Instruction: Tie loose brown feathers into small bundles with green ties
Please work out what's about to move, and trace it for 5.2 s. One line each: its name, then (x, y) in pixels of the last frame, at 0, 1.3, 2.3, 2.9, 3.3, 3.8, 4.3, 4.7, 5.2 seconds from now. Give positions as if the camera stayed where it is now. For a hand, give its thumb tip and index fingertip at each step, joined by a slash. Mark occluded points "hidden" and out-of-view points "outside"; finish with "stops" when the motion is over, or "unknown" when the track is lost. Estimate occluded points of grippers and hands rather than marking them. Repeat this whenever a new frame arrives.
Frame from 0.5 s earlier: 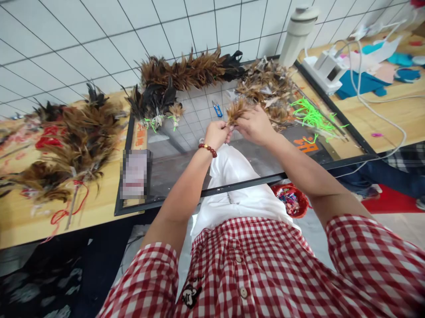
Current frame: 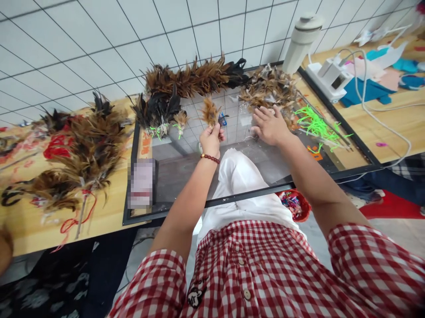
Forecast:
small brown feather bundle: (211, 113) (203, 120) (249, 108) (260, 101) (264, 107) (267, 114) (263, 111) (260, 112) (258, 109)
left hand: (221, 121)/(220, 128) (215, 121)/(213, 133) (254, 124)/(249, 129) (250, 125)/(245, 124) (237, 118)/(235, 114) (240, 122)/(238, 123) (253, 116)/(245, 107) (254, 115)/(247, 108) (252, 104)/(246, 104)
right hand: (248, 129)/(248, 118) (249, 169)/(241, 141) (251, 121)/(247, 134) (247, 109)/(250, 112) (246, 103)/(252, 108) (249, 101)/(253, 112) (253, 105)/(253, 112) (249, 108)/(251, 113) (249, 107)/(251, 111)

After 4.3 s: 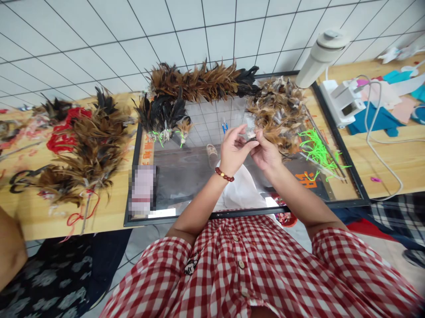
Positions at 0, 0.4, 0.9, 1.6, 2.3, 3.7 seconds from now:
small brown feather bundle: (267, 137) (264, 138) (262, 135) (255, 137) (246, 136) (249, 158)
left hand: (256, 141)/(250, 130) (257, 140)/(252, 133) (257, 129)/(250, 126) (257, 120)/(255, 129) (249, 122)/(250, 130) (269, 148)/(261, 157)
right hand: (257, 131)/(257, 133) (253, 133)/(254, 135) (253, 133)/(255, 134) (252, 132)/(252, 135) (261, 138)/(261, 140) (262, 148)/(258, 146)

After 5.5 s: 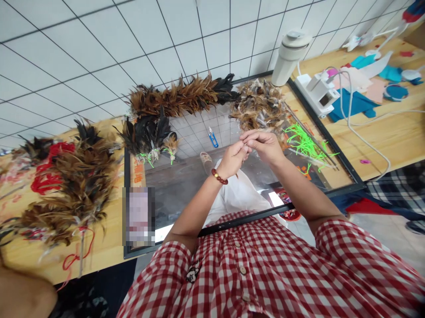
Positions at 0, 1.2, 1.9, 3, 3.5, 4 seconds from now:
small brown feather bundle: (242, 155) (223, 143) (235, 142) (196, 135) (181, 132) (186, 133)
green tie: hidden (297, 126) (313, 111) (200, 121) (188, 117) (198, 132)
left hand: (254, 141)/(247, 152) (224, 118)/(226, 129) (241, 118)/(238, 133) (203, 112)/(201, 129) (186, 112)/(185, 128) (190, 116)/(192, 131)
right hand: (244, 144)/(244, 144) (274, 122)/(271, 124) (317, 106)/(311, 112) (188, 111)/(197, 118) (190, 128)/(197, 126) (199, 137)/(205, 138)

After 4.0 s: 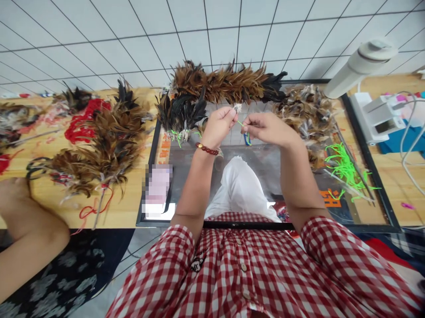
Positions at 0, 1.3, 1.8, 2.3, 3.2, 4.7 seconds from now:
small brown feather bundle: (229, 122) (264, 133) (252, 128) (241, 123) (253, 132) (255, 122)
green tie: (241, 125) (267, 127) (248, 117) (243, 108) (255, 121) (256, 114)
left hand: (239, 106)/(235, 122) (266, 127)/(260, 142) (253, 120)/(252, 123) (247, 102)/(252, 112) (252, 114)/(250, 130) (258, 114)/(256, 125)
right hand: (241, 129)/(245, 132) (261, 121)/(262, 126) (252, 121)/(250, 123) (249, 117)/(241, 103) (257, 110)/(257, 116) (254, 118)/(256, 119)

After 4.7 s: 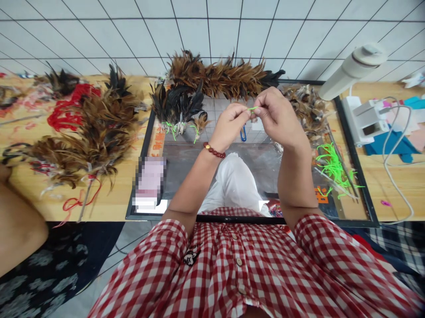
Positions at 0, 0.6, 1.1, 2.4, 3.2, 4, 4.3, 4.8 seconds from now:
small brown feather bundle: (251, 117) (241, 102) (232, 86) (231, 119) (244, 95) (246, 84) (245, 82) (247, 80)
green tie: (253, 109) (251, 105) (246, 108) (223, 105) (242, 98) (234, 102) (235, 100) (236, 104)
left hand: (254, 108)/(252, 119) (249, 106)/(248, 110) (237, 102)/(243, 100) (225, 94)/(228, 100) (237, 93)/(229, 98) (235, 95)/(227, 101) (230, 92)/(227, 94) (240, 103)/(228, 97)
right hand: (250, 111)/(253, 114) (246, 117)/(254, 111) (244, 109)/(241, 102) (233, 118)/(242, 121) (243, 105)/(244, 102) (240, 112)/(233, 116) (243, 108)/(236, 110) (244, 104)/(243, 106)

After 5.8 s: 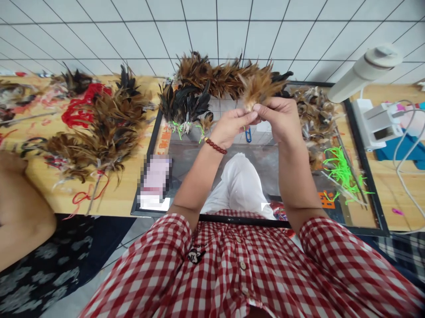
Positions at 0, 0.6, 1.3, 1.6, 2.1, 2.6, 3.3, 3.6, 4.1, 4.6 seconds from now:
small brown feather bundle: (257, 89) (244, 92) (221, 93) (212, 92) (225, 102) (238, 107) (255, 125) (251, 127) (244, 135) (247, 128)
green tie: (246, 125) (244, 123) (241, 111) (237, 104) (241, 112) hidden hidden hidden hidden hidden
left hand: (258, 111)/(252, 111) (252, 102)/(247, 110) (239, 93)/(231, 105) (227, 95)/(225, 100) (239, 99)/(236, 107) (249, 109)/(246, 114) (262, 113)/(259, 107) (260, 109)/(256, 118) (262, 117)/(256, 124) (258, 110)/(255, 121)
right hand: (254, 104)/(256, 114) (251, 103)/(251, 106) (247, 105)/(251, 116) (258, 98)/(259, 109) (246, 116)/(247, 99) (247, 118)/(243, 113) (253, 104)/(257, 109) (256, 99)/(255, 103) (254, 111)/(254, 115) (254, 103)/(250, 104)

